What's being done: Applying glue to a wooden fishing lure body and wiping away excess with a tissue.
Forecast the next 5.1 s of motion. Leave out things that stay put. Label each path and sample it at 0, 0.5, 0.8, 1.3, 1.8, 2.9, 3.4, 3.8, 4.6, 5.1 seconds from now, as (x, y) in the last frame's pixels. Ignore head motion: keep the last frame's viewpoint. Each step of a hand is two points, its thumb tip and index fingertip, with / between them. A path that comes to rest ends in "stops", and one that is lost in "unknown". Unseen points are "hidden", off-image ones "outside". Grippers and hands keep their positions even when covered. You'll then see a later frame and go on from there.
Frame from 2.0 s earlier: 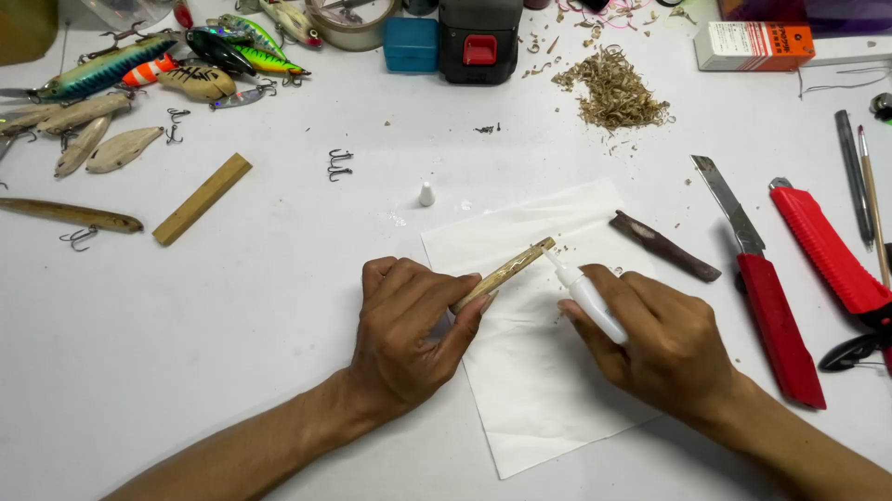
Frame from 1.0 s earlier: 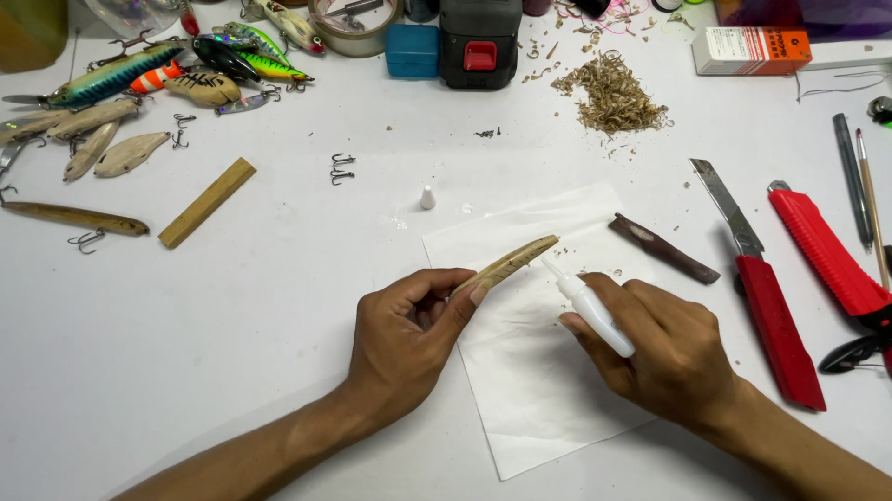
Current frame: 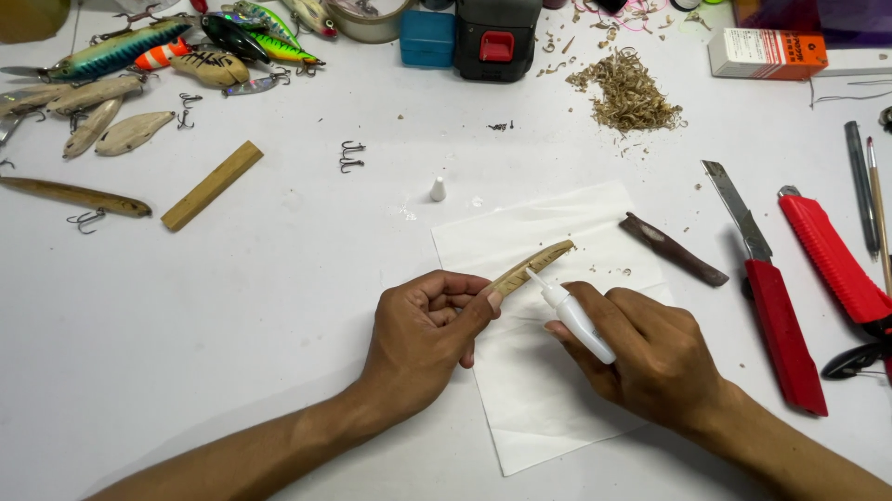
small white glue bottle: (576, 319) (572, 319) (567, 319) (574, 314) (593, 304) (604, 291) (604, 290) (605, 290) (569, 315) (579, 308)
right hand: (556, 327)/(572, 288) (551, 322)/(568, 287) (547, 324)/(565, 288) (554, 318)/(574, 285) (571, 306)/(591, 276) (586, 296)/(603, 265) (585, 292)/(601, 262) (585, 293)/(602, 262) (549, 321)/(570, 288) (559, 308)/(579, 278)

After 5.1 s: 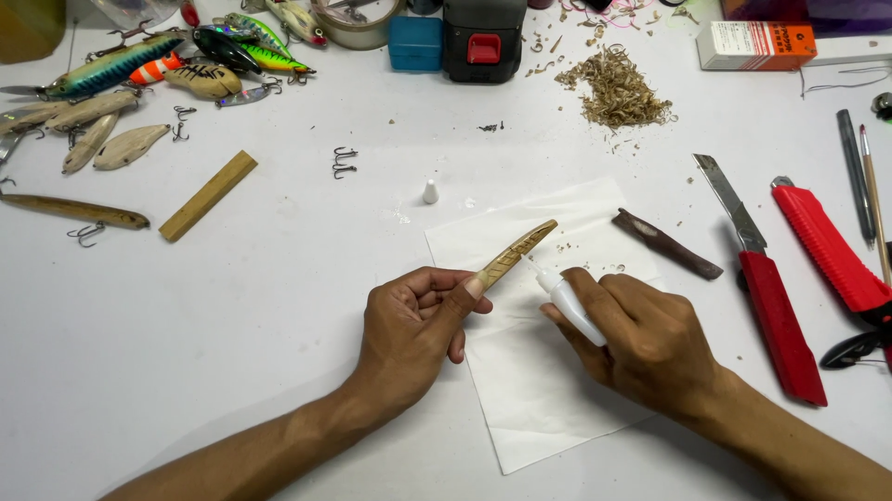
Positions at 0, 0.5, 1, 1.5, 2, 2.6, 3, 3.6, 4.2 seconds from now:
carved wooden lure body: (503, 262) (505, 261) (504, 261) (504, 261) (506, 261) (510, 266) (511, 260) (508, 237) (504, 237)
small white glue bottle: (570, 305) (566, 309) (596, 279) (603, 276) (556, 315) (564, 302) (613, 276) (666, 252) (672, 253)
left hand: (479, 282)/(483, 288) (480, 282)/(484, 288) (478, 282)/(483, 288) (478, 284)/(483, 287) (486, 288)/(484, 285) (491, 291)/(488, 289) (490, 284)/(488, 282) (474, 265)/(475, 251) (474, 269)/(470, 252)
right hand: (550, 305)/(568, 275) (545, 310)/(563, 279) (575, 282)/(594, 253) (581, 276)/(598, 251) (534, 316)/(554, 285) (545, 303)/(562, 275) (587, 280)/(612, 256) (644, 250)/(638, 226) (661, 250)/(642, 226)

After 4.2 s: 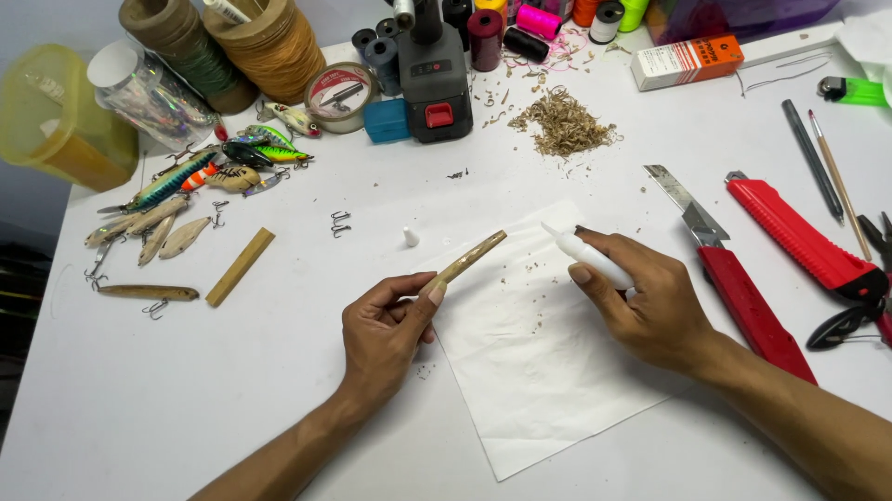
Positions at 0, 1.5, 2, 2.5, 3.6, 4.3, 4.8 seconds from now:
carved wooden lure body: (459, 266) (475, 293) (473, 294) (470, 296) (474, 293) stops
small white glue bottle: (591, 259) (551, 313) (530, 324) (528, 317) (541, 299) (541, 299) (524, 328)
left hand: (434, 296)/(434, 282) (454, 320)/(454, 314) stops
right hand: (578, 258)/(565, 240) (535, 322)/(533, 277) (534, 320)/(520, 288) (536, 314)/(521, 281) (548, 302)/(537, 266) (547, 305)/(537, 268) (529, 328)/(517, 294)

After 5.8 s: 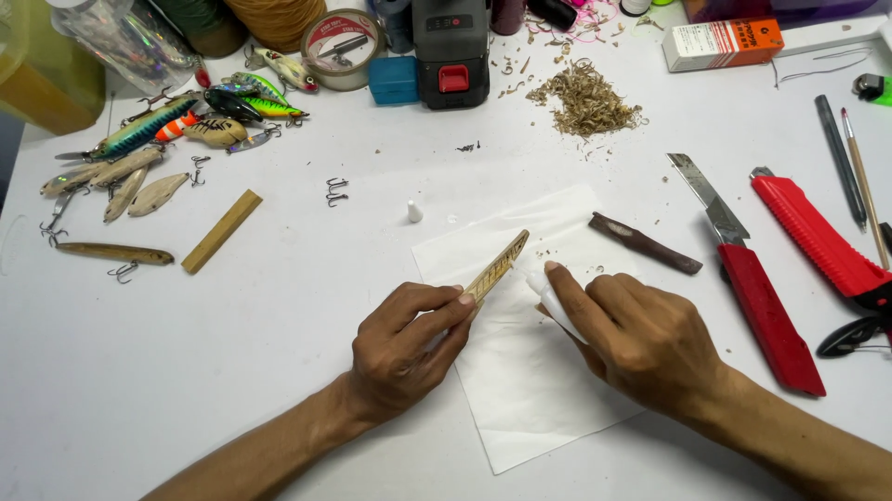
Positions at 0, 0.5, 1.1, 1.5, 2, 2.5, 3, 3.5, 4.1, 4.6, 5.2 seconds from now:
small white glue bottle: (555, 302) (560, 297) (559, 292) (560, 292) (569, 280) (571, 286) (567, 289) (550, 318) (575, 280) (622, 254) (613, 257)
left hand: (468, 309)/(467, 301) (467, 311)/(469, 303) (467, 312)/(469, 302) (464, 312)/(469, 302) (466, 313)/(470, 303) (465, 309)/(467, 300) (465, 311)/(464, 300) (467, 311)/(463, 300) (463, 311)/(458, 300) (456, 301)/(457, 288) (459, 301)/(456, 275)
right hand: (563, 303)/(553, 265) (573, 296)/(559, 259) (573, 293)/(560, 256) (567, 293)/(561, 258) (574, 285)/(569, 246) (576, 290)/(569, 250) (570, 295)/(567, 253) (559, 312)/(547, 280) (583, 284)/(577, 246) (602, 270)/(594, 227) (634, 253)/(576, 251)

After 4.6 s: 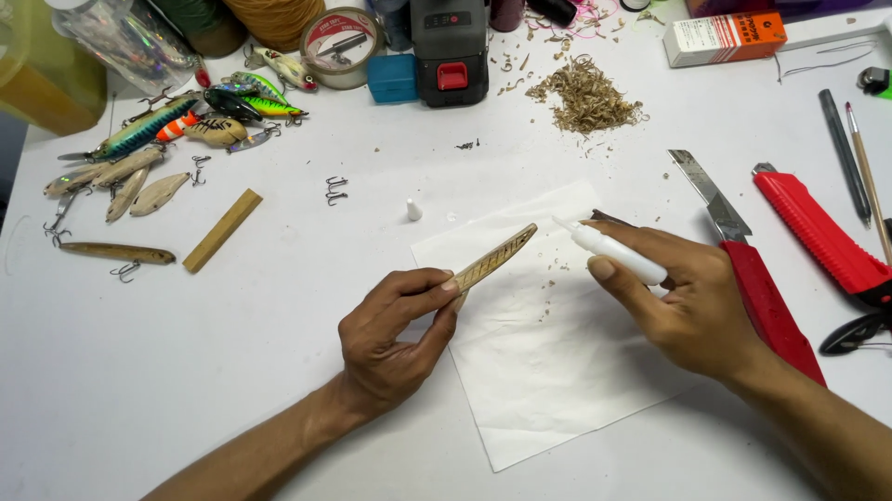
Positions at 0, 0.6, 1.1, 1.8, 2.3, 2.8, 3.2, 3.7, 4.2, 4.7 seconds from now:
small white glue bottle: (617, 252) (609, 254) (611, 258) (609, 260) (582, 282) (559, 323) (555, 332) (550, 332) (552, 329) (565, 312)
left hand: (451, 299)/(451, 287) (454, 299)/(451, 273) (452, 303)/(449, 276) (451, 295)/(446, 266) (437, 287)/(440, 264) (455, 298)/(451, 294) (457, 297)/(455, 300) stops
right hand: (597, 268)/(589, 225) (629, 250)/(572, 248) (625, 266)/(590, 264) (623, 259)/(573, 262) (571, 299)/(572, 273) (556, 307)/(534, 329) (549, 311)/(547, 349) (544, 310)/(538, 348) (548, 309)/(536, 345) (562, 292)/(549, 330)

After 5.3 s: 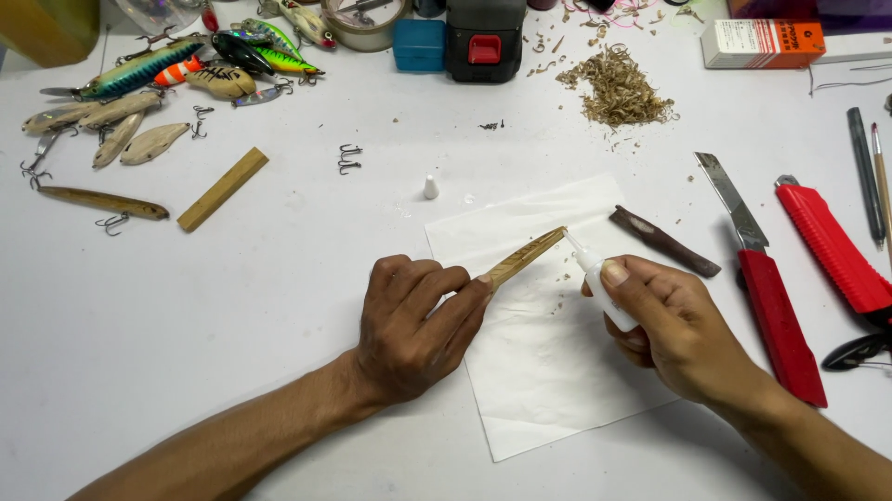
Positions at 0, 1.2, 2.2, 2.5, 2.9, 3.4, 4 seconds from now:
small white glue bottle: (608, 288) (570, 320) (597, 288) (605, 282) (594, 296) (604, 288) (584, 311)
right hand: (606, 271)/(592, 306) (565, 301)/(566, 342) (598, 271)/(595, 310) (605, 263)/(620, 308) (594, 277)/(576, 316) (603, 269)/(607, 313) (580, 294)/(565, 330)

